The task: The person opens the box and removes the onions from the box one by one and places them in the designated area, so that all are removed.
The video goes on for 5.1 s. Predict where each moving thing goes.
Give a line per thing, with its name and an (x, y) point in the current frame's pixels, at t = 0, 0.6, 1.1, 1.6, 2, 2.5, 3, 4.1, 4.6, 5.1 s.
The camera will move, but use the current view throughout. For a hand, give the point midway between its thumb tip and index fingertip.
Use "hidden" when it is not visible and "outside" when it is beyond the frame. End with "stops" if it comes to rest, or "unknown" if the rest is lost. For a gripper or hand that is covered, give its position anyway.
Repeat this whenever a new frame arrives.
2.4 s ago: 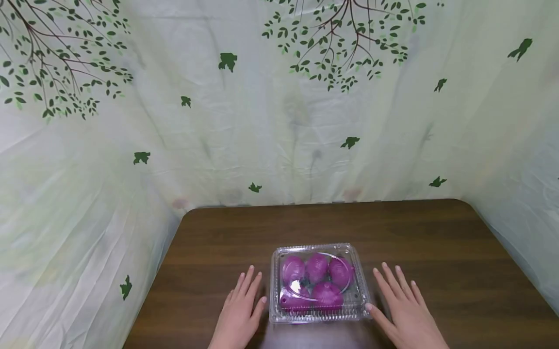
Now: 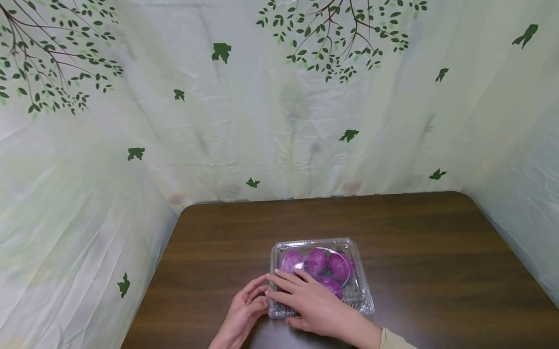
left hand: (261, 288) (263, 290) (263, 290) (262, 291) (263, 292) (263, 292) (263, 292) (272, 291) (279, 283) (280, 283)
right hand: (268, 307) (263, 307) (262, 307) (259, 307) (259, 306) (257, 307) (259, 305) (265, 308) (266, 312) (289, 303)

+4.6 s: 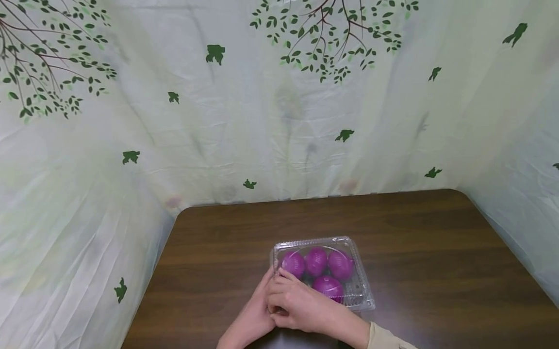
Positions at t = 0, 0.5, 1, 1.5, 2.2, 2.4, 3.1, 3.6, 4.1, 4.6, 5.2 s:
clear plastic clamshell box: (319, 277) (318, 277) (319, 277) (319, 278) (318, 275) (318, 274) (317, 264) (317, 258) stops
right hand: (264, 314) (287, 304) (319, 295) (324, 292) (339, 281) (341, 279) (346, 211) (340, 193) (338, 203) (338, 221) (336, 226)

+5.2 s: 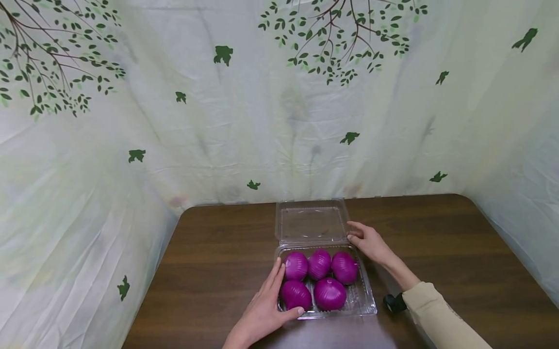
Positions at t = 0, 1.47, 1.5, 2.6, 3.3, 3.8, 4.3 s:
purple onion: (345, 268) (345, 268) (345, 268) (348, 265) (366, 258) (390, 256) (395, 260)
right hand: (339, 229) (329, 267) (329, 267) (335, 265) (355, 255) (376, 252) (380, 256)

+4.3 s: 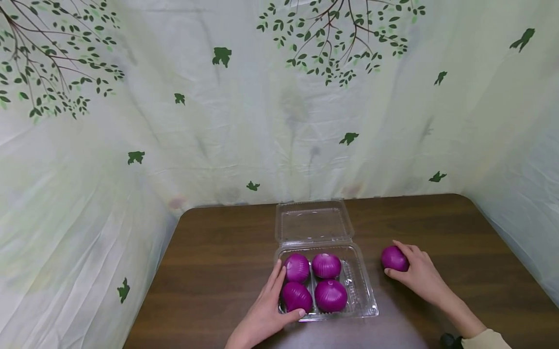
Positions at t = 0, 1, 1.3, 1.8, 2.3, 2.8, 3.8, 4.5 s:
right hand: (379, 256) (382, 252) (378, 250) (359, 259) (336, 279) (321, 290) (311, 292) (321, 280)

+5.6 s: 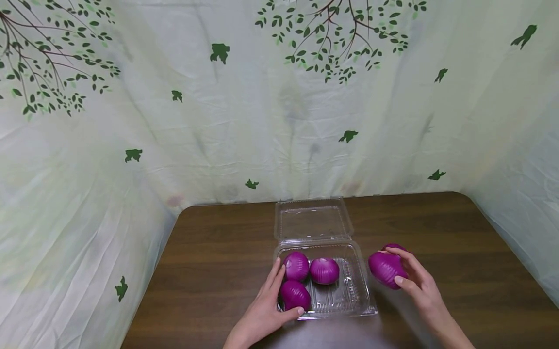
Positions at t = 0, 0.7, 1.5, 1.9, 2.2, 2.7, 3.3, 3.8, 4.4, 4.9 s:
purple onion: (387, 269) (419, 254) (431, 257) (429, 260) stops
right hand: (384, 262) (410, 249) (418, 251) (416, 254) (416, 256) (417, 253) (382, 257) (344, 273) (320, 268) (311, 269)

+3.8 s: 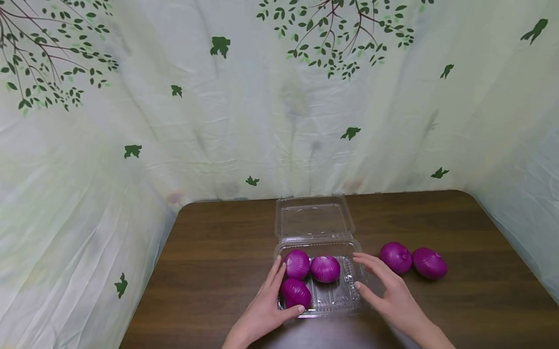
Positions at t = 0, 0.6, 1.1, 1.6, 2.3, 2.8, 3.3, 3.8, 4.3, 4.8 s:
purple onion: (325, 269) (325, 269) (325, 275) (325, 278) (331, 270) (338, 263) (355, 267) (379, 265) (405, 265) (430, 261)
right hand: (346, 271) (321, 267) (311, 267) (310, 272) (314, 267) (323, 262) (341, 266) (367, 263) (388, 264) (416, 260)

